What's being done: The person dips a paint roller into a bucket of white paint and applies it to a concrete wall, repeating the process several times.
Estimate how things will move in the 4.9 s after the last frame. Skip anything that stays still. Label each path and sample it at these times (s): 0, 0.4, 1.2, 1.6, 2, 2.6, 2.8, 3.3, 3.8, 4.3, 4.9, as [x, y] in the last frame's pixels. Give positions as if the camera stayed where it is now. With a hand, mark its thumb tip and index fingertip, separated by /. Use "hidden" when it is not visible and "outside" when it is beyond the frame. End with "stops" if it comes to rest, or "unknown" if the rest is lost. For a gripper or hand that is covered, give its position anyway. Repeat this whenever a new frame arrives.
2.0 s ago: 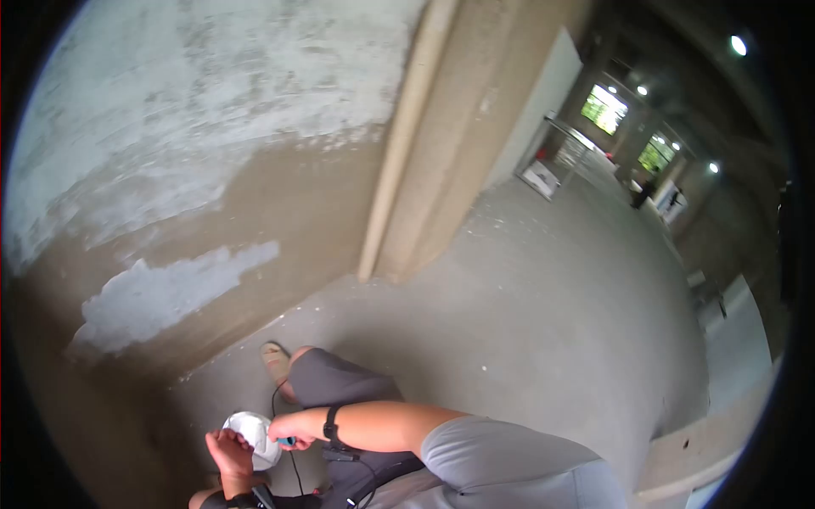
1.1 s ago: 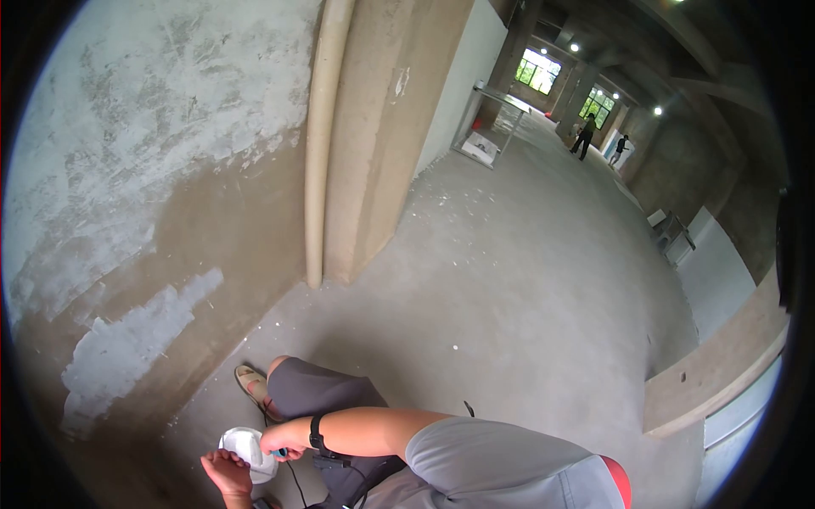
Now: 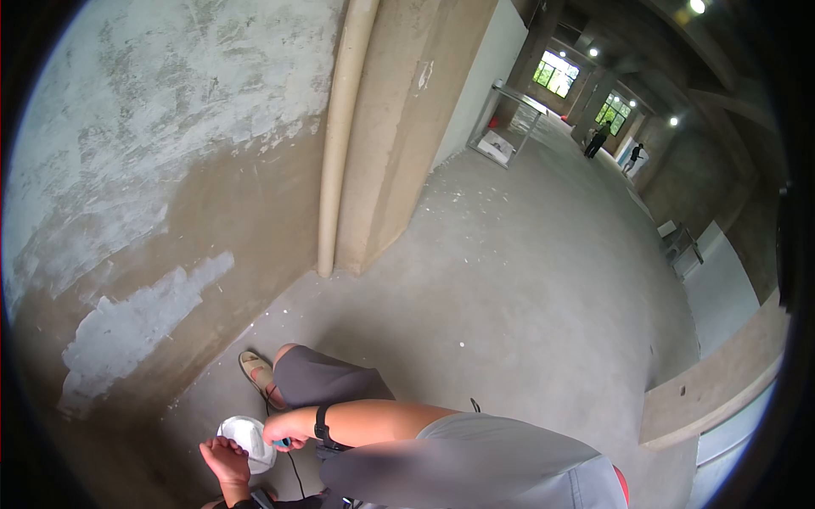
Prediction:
small white paint bucket: [247, 444] [246, 445] [262, 457] [256, 456] [260, 456] [235, 441] [230, 457] [229, 452] [234, 447] [233, 445] [222, 447]
paint roller with blue handle: [270, 442] [271, 441] [284, 447] [279, 445] [277, 446] [263, 441] [255, 450] [253, 449] [257, 448] [251, 444] [246, 436]
left hand: [205, 438]/[222, 445] [203, 438]/[220, 445] [212, 444]/[229, 453] [209, 444]/[226, 452] [211, 443]/[228, 451] [201, 434]/[213, 445] [202, 447]/[212, 452] [203, 449]/[212, 449] [209, 445]/[220, 447] [212, 443]/[218, 445] [191, 449]/[201, 450]
right hand: [270, 445]/[274, 445] [273, 445]/[277, 445] [281, 449]/[291, 452] [281, 451]/[291, 452] [279, 451]/[287, 453] [264, 442]/[271, 445] [266, 451]/[275, 455] [265, 451]/[273, 453] [262, 446]/[269, 448] [259, 448]/[267, 450] [271, 440]/[277, 437]

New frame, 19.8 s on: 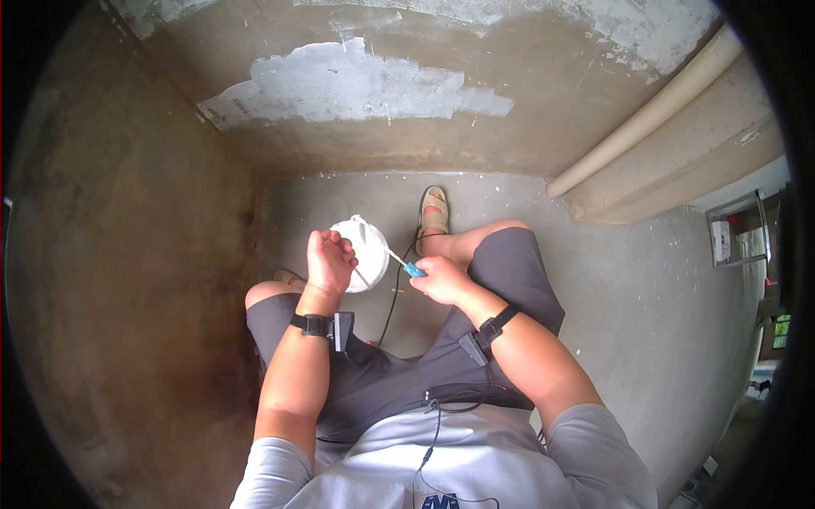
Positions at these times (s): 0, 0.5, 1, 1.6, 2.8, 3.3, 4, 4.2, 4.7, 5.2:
small white paint bucket: [360, 257] [364, 260] [362, 257] [360, 259] [359, 259] [361, 258] [359, 259] [358, 261] [342, 256] [318, 266]
paint roller with blue handle: [395, 256] [393, 261] [394, 257] [395, 261] [394, 255] [394, 252] [394, 248] [393, 246] [390, 236] [365, 227]
right hand: [414, 280]/[419, 281] [412, 283]/[415, 286] [414, 282]/[418, 281] [414, 284]/[417, 285] [414, 281]/[419, 282] [416, 278]/[420, 278] [414, 276]/[418, 272] [414, 276]/[418, 276] [409, 266]/[406, 271] [385, 261]/[381, 260]

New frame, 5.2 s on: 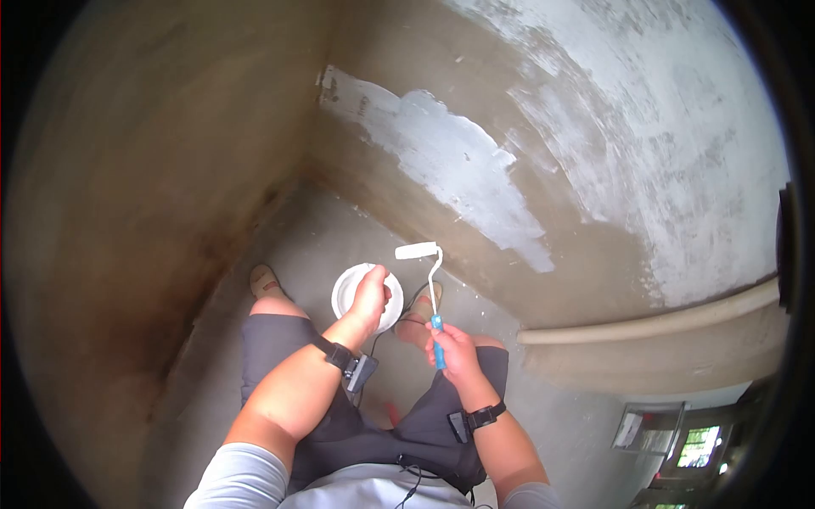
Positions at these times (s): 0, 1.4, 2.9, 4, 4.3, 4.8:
small white paint bucket: [367, 299] [341, 266] [341, 251] [316, 229] [318, 235] [336, 251]
paint roller with blue handle: [433, 295] [383, 121] [410, 146] [319, 101] [339, 115] [407, 169]
left hand: [384, 270]/[391, 278] [367, 249]/[372, 259] [367, 236]/[370, 245] [346, 219]/[348, 225] [348, 224]/[348, 231] [361, 238]/[364, 244]
right hand: [435, 331]/[427, 327] [376, 153]/[376, 154] [408, 180]/[408, 180] [312, 130]/[312, 129] [332, 141]/[333, 142] [401, 202]/[403, 203]

